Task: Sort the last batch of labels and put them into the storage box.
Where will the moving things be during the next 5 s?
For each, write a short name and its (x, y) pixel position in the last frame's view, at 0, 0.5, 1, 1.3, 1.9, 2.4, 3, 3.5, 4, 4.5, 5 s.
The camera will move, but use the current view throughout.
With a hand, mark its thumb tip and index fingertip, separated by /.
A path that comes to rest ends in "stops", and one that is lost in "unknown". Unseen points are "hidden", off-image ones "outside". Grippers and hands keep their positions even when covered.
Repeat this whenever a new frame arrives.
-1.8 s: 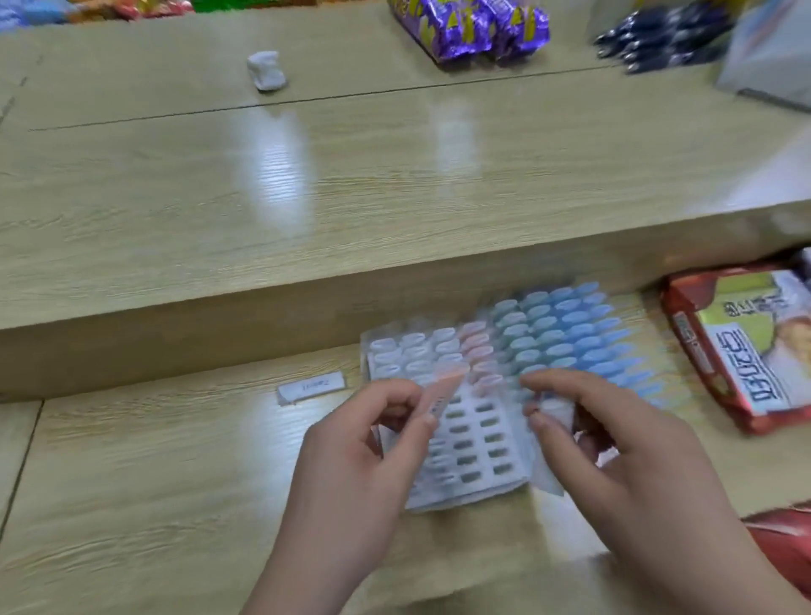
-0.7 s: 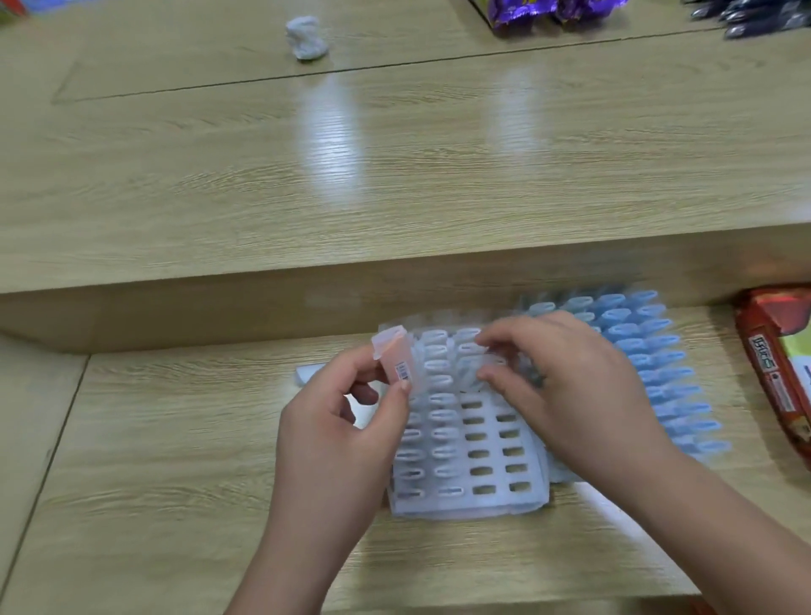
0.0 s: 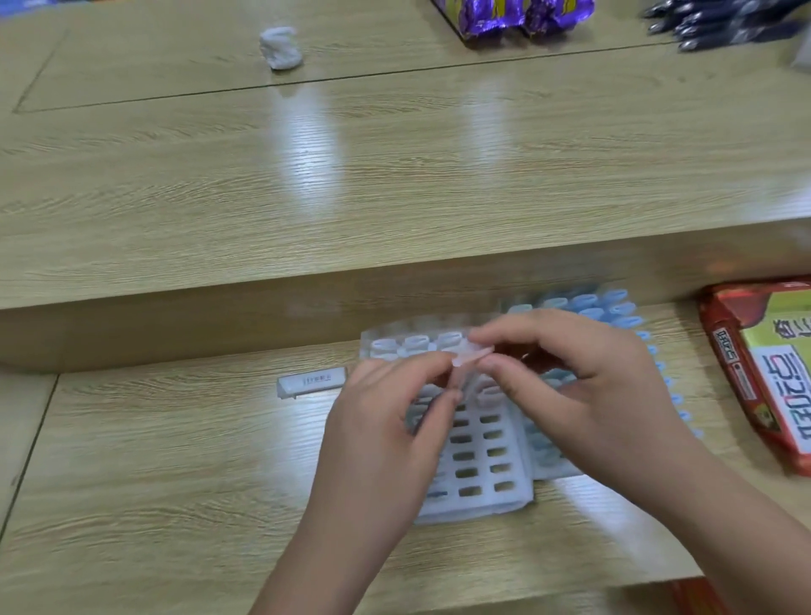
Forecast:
pink label: (466, 364) (492, 400) (490, 394) (492, 399) (497, 410) stops
white label: (312, 382) (312, 382) (312, 382) (307, 380) (160, 457) (153, 457) (456, 400) hidden hidden hidden hidden
pale green label: hidden hidden hidden (350, 492) (315, 508) (260, 457) (561, 431) (607, 389) (683, 415) (644, 432) (608, 428)
left hand: (461, 393)/(466, 367) (419, 417)/(418, 387) (414, 409)/(415, 381) (300, 387)/(299, 357) (184, 463)/(185, 443) (169, 453)/(152, 436) (439, 397)/(448, 366) (432, 421)/(442, 412) (585, 432)/(570, 400) (598, 441)/(586, 400) (600, 438)/(585, 396)
right hand: (481, 363)/(470, 338) (516, 407)/(506, 392) (535, 414)/(505, 399) (483, 404)/(461, 386) (290, 484)/(290, 476) (229, 479)/(222, 456) (567, 439)/(577, 416) (642, 379)/(643, 355) (719, 413)/(715, 389) (685, 432)/(660, 415) (654, 447)/(633, 420)

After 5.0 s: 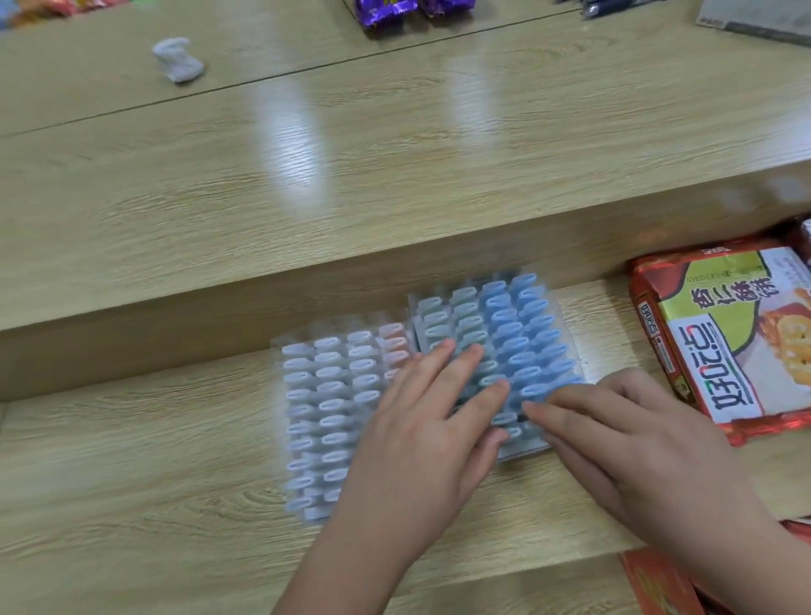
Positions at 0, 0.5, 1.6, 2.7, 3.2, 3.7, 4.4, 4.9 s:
left hand: (499, 426)/(493, 384) outside/(158, 553) unknown
right hand: (552, 430)/(536, 405) (239, 608)/(217, 561) unknown

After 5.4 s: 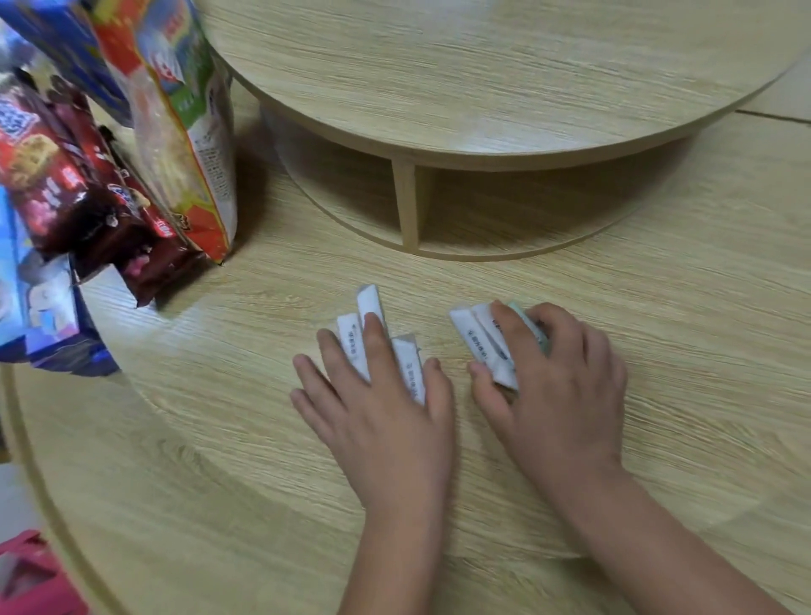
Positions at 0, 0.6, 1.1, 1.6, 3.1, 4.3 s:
bunch of white labels: (379, 349) (410, 306) (395, 313) (423, 320) (308, 386) hidden
bunch of white labels: (488, 342) (497, 332) (530, 325) (528, 315) (550, 340) hidden
left hand: (427, 365)/(367, 325) (404, 342)/(387, 321) (386, 342)/(379, 319) (413, 330)/(394, 312) (324, 386)/(313, 383) unknown
right hand: (480, 362)/(506, 310) (523, 352)/(504, 306) (537, 329)/(522, 295) (524, 323)/(513, 288) (536, 332)/(530, 301) unknown

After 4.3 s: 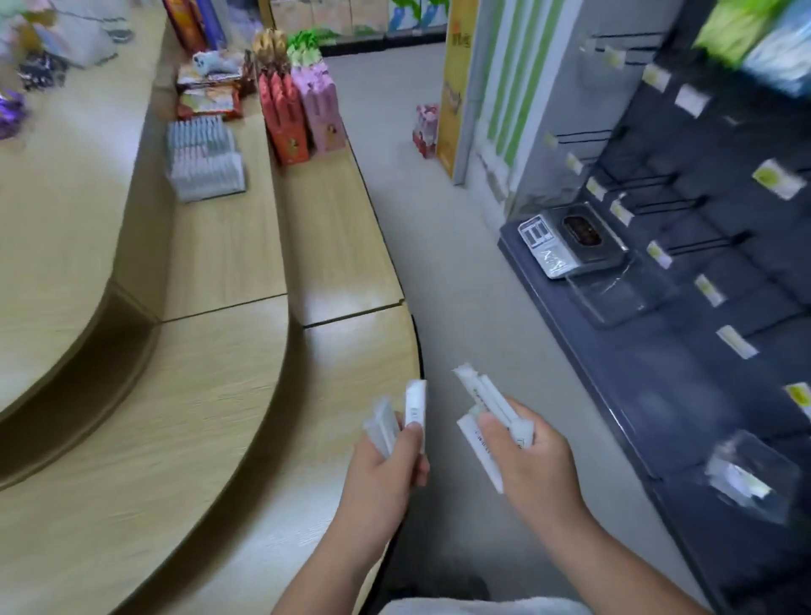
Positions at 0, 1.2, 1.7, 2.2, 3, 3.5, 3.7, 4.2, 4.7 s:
pale green label: hidden hidden hidden hidden (180, 214) (187, 218) (184, 186) (196, 101) (207, 111)
bunch of white labels: (398, 418) (390, 141) (302, 165) (214, 217) (200, 236) stops
bunch of white labels: (492, 418) (435, 116) (318, 131) (204, 200) (200, 214) (208, 216) stops
white label: hidden hidden hidden hidden hidden (205, 242) (191, 224) (193, 131) (197, 127)
left hand: (416, 425)/(421, 462) (400, 138)/(408, 142) (308, 160)/(319, 164) (215, 215)/(218, 215) (211, 232)/(196, 244) (212, 245)/(210, 242) (198, 227)/(193, 222) (191, 137)/(184, 129) (197, 131)/(188, 126)
right hand: (480, 414)/(473, 401) (430, 124)/(425, 112) (317, 132)/(311, 139) (213, 204)/(195, 205) (198, 206)/(169, 207) (199, 208)/(186, 216) (188, 181)/(179, 184) (193, 88)/(189, 90) (209, 107)/(206, 107)

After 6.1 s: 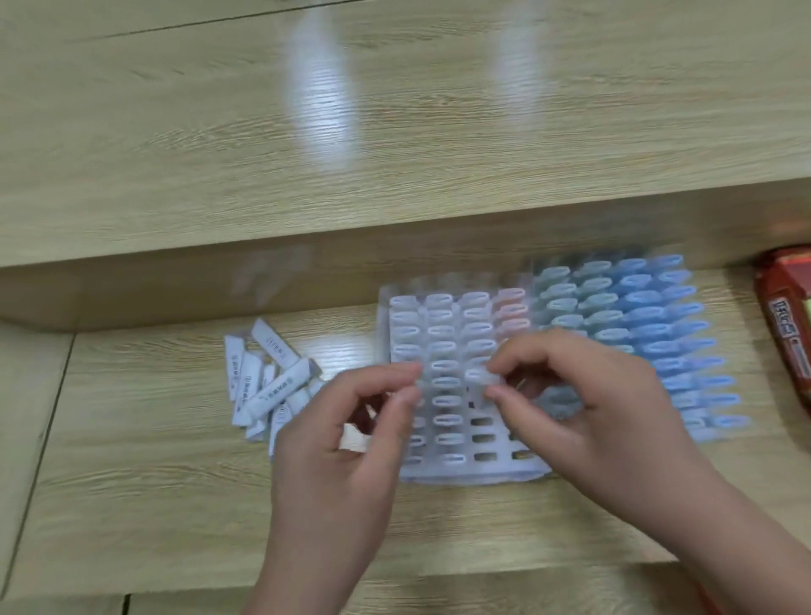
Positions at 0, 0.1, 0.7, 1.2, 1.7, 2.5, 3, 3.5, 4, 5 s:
white label: hidden hidden hidden hidden (274, 432) (264, 394) (222, 367) (410, 364) (409, 366) (476, 404)
white label: hidden hidden (338, 401) (338, 401) (338, 401) (314, 399) (283, 403) (536, 350) (528, 394) (500, 391)
left hand: (409, 391)/(417, 376) (332, 382)/(337, 368) (340, 397)/(334, 368) (330, 408)/(330, 379) (290, 431)/(285, 398) (254, 403)/(247, 401) (230, 391)/(207, 386) (399, 381)/(412, 367) (414, 386)/(411, 351) (483, 421)/(486, 413)
right hand: (490, 397)/(492, 377) (503, 384)/(514, 361) (500, 385)/(501, 372) (513, 376)/(513, 373) (512, 387)/(508, 381) (290, 410)/(309, 363) (267, 387)/(268, 323) (536, 371)/(539, 312) (573, 401)/(547, 346) (522, 394)/(509, 385)

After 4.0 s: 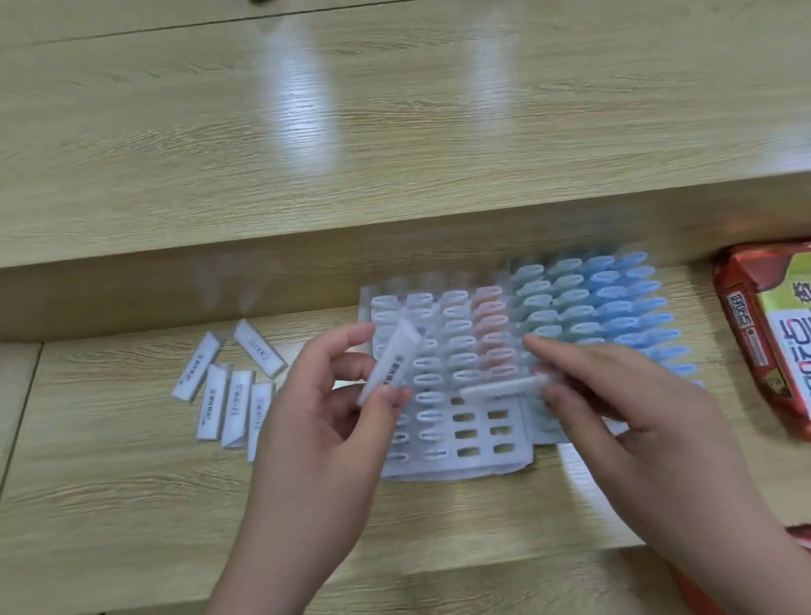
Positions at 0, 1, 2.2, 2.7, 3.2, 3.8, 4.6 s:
white label: (390, 363) (457, 400) (475, 378) (470, 403) (467, 395) hidden hidden
white label: (507, 387) (480, 387) hidden hidden hidden hidden hidden
white label: (260, 420) (260, 420) (260, 420) (260, 420) (260, 420) (260, 420) (275, 377)
left hand: (396, 383)/(392, 347) (464, 416)/(467, 408) (455, 396)/(454, 387) (433, 395)/(435, 369) (428, 409)/(453, 375) (337, 416)/(349, 381) (201, 410)/(185, 382)
right hand: (549, 391)/(523, 339) (501, 388)/(489, 380) (521, 378)/(514, 363) (495, 394)/(481, 378) (495, 419)/(475, 409) (435, 422)/(425, 396) (256, 385)/(261, 350)

